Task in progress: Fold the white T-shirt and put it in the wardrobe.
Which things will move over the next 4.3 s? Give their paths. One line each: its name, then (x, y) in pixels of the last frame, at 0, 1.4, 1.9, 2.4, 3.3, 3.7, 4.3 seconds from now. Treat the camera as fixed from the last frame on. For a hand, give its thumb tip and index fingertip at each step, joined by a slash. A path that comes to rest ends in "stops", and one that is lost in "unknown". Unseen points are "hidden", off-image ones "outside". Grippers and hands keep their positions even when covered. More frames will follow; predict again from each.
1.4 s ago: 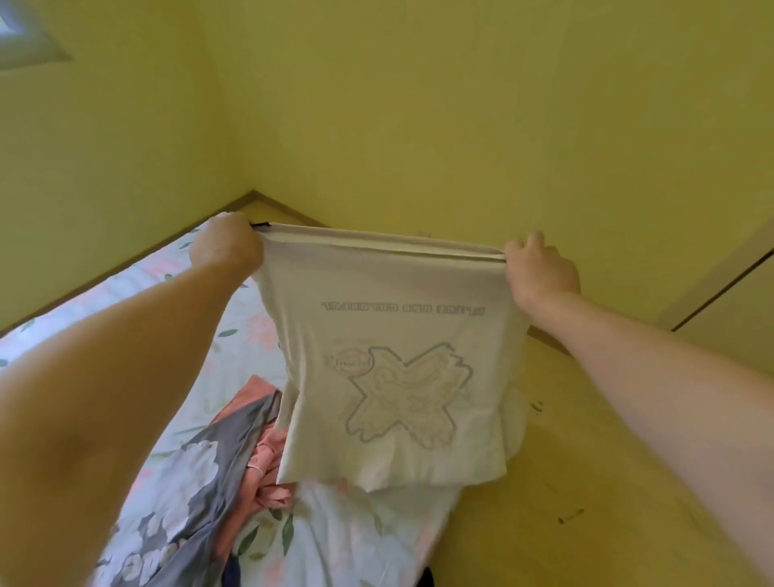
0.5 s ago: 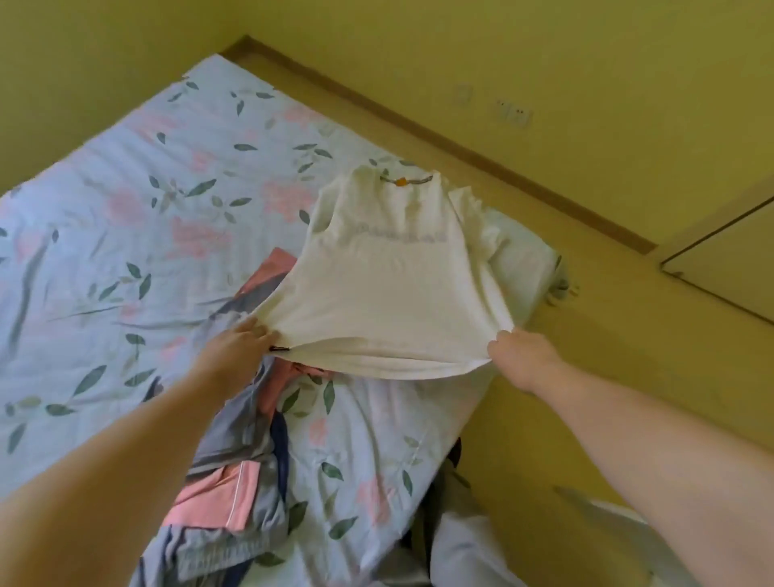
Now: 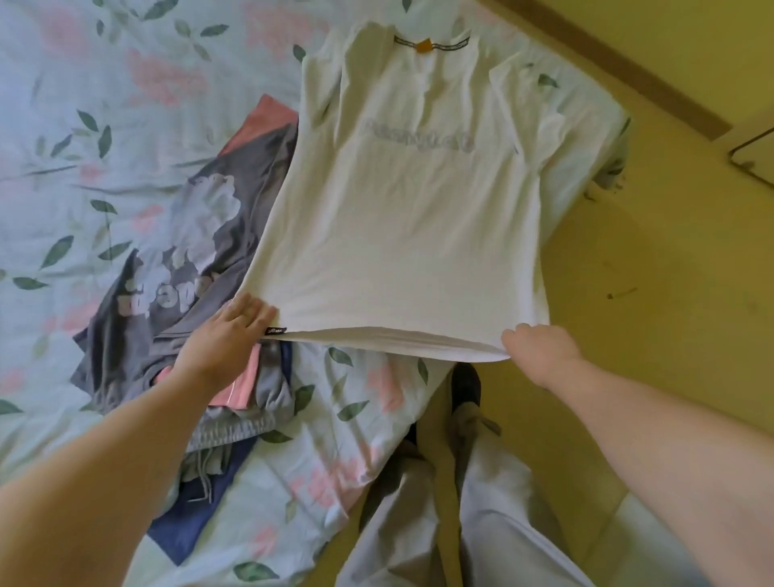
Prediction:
white T-shirt: (411, 206) (434, 131) (499, 157) (510, 143) (441, 178) (412, 187) (396, 186)
left hand: (235, 339)/(262, 308) (505, 109)/(505, 99) (541, 65)/(540, 69) (615, 56)/(599, 54) (418, 132)/(411, 135) (312, 86)/(296, 96) (294, 76)/(288, 89)
right hand: (546, 353)/(522, 348) (554, 121)/(567, 122) (572, 142)/(570, 142) (567, 134)/(575, 136) (486, 133)/(479, 133) (415, 141)/(388, 112) (407, 160)/(385, 115)

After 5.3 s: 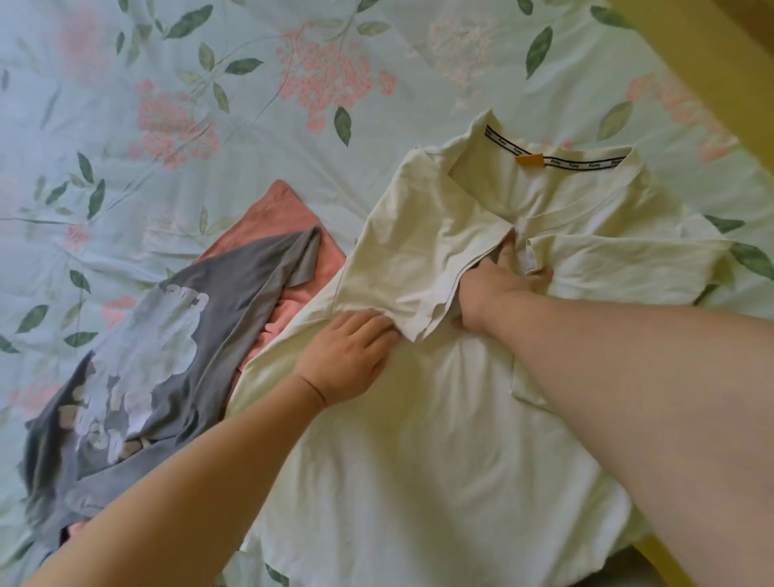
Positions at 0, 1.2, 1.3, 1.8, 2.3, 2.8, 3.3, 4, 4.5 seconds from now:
white T-shirt: (453, 387) (450, 366) (446, 362) (439, 363) (459, 364) (464, 368) (530, 290) (511, 372) (484, 372)
left hand: (386, 346)/(390, 336) (377, 127)/(375, 135) (355, 116)/(363, 126) (375, 173)/(373, 160) (391, 173)/(396, 123) (400, 189)/(393, 155) outside (316, 334)/(315, 323) (335, 398)/(357, 364)
right hand: (467, 317)/(462, 267) (456, 310)/(454, 249) (456, 311)/(453, 250) (460, 311)/(452, 248) (652, 244)/(664, 184) (629, 267)/(673, 262) outside (602, 512)/(597, 512) (520, 529)/(517, 488)

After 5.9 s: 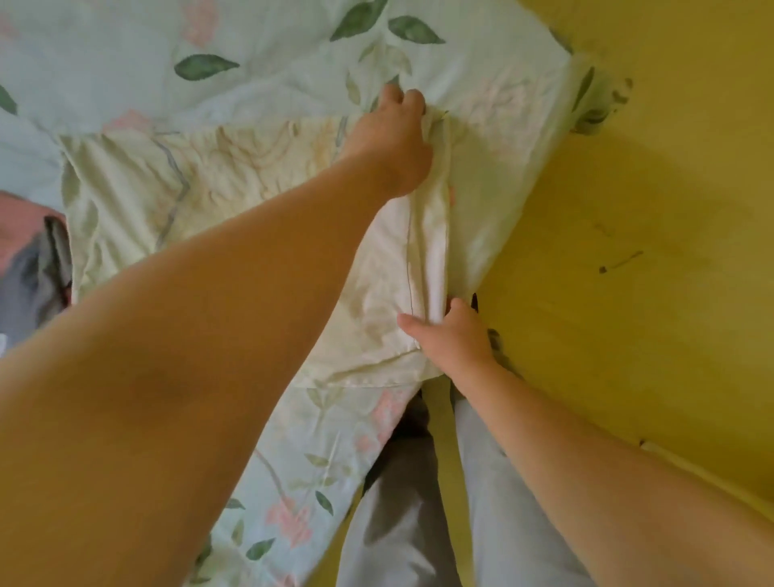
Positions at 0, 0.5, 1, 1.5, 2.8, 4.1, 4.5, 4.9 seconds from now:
white T-shirt: (351, 284) (374, 255) (433, 220) (291, 216) (274, 230) (284, 235) (282, 240) (282, 243)
left hand: (414, 137)/(414, 109) (476, 46)/(468, 56) outside (169, 125)/(156, 73) (205, 323)/(203, 316) (155, 124)/(159, 133) (149, 145)/(162, 113) (160, 152)/(187, 125)
right hand: (395, 314)/(428, 316) (467, 284)/(469, 301) (534, 272)/(554, 276) (247, 331)/(239, 302) (330, 215)/(344, 195) (316, 63)/(326, 78) (304, 67)/(317, 68) (319, 65)/(321, 78)

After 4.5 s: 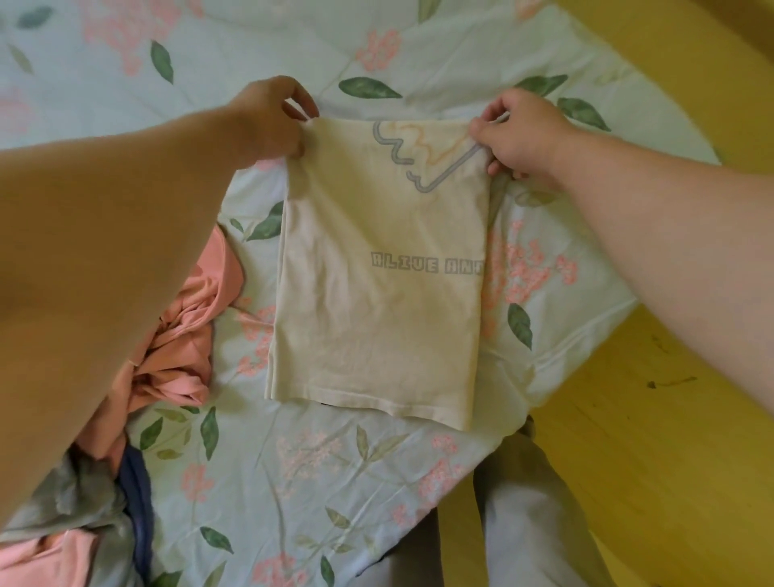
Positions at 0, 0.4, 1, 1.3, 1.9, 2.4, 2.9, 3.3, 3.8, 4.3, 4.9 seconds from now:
white T-shirt: (381, 269) (380, 272) (380, 270) (383, 268) (384, 263) (383, 260) (381, 291) (384, 240) (384, 228) (381, 227) (434, 563)
left hand: (292, 144)/(316, 119) (299, 153)/(331, 136) (317, 151)/(310, 134) (325, 149)/(305, 164) (263, 298)/(256, 270) (300, 321)/(339, 303) (309, 357)/(336, 327) (309, 218)/(313, 226) (286, 187)/(290, 216) (294, 176)/(292, 202) (139, 367)/(194, 394)
right hand: (473, 117)/(482, 121) (483, 119)/(482, 130) (465, 129)/(480, 132) (468, 168)/(486, 181) (498, 311)/(504, 296) (465, 336)/(427, 315) (438, 372)/(425, 340) (459, 189)/(455, 210) (482, 162)/(482, 177) (477, 155)/(497, 172) outside

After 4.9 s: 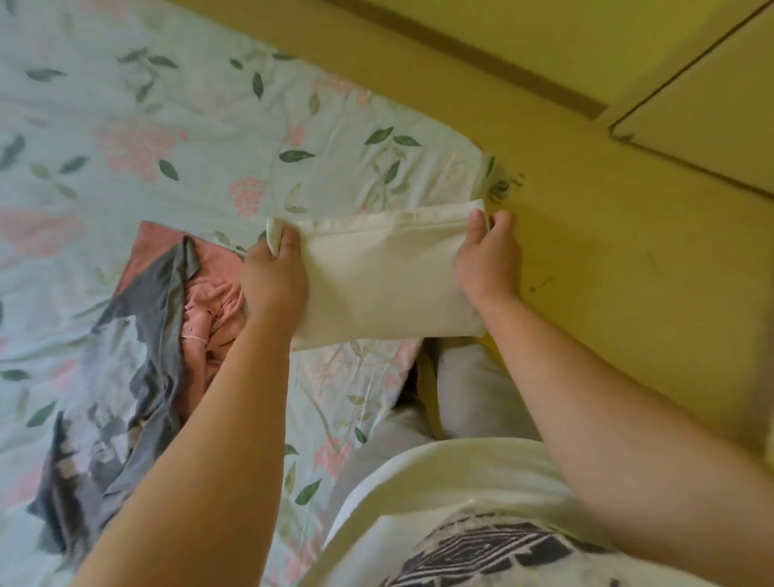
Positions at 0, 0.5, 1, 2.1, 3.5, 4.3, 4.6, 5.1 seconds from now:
white T-shirt: (381, 278) (689, 228) hidden hidden hidden hidden hidden hidden
left hand: (286, 227)/(295, 244) outside/(493, 4) unknown
right hand: (482, 208)/(483, 223) outside unknown

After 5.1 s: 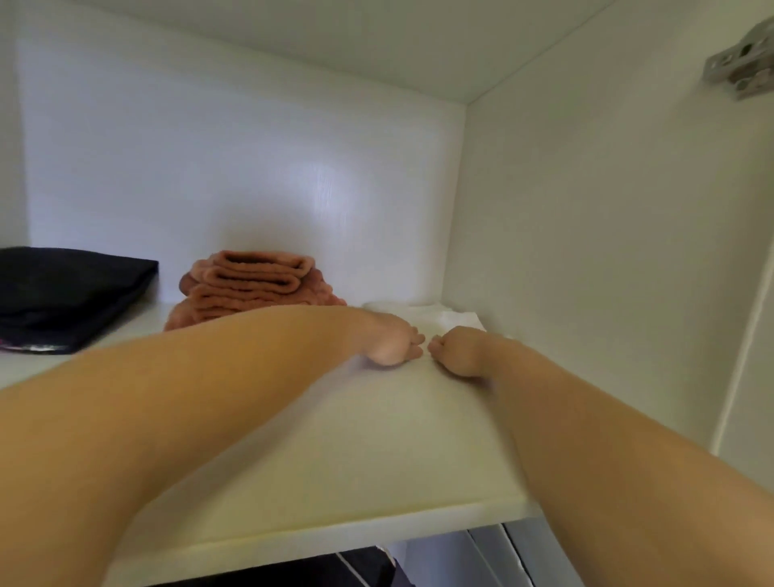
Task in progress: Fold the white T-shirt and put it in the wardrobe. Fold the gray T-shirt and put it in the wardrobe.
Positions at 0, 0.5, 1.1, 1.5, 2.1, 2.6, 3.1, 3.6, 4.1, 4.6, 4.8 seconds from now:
white T-shirt: (427, 324) (507, 347) hidden hidden hidden hidden hidden hidden hidden hidden hidden
left hand: (415, 342)/(410, 333) (468, 321)/(455, 339) unknown
right hand: (429, 338)/(442, 354) (525, 267)/(502, 297) unknown

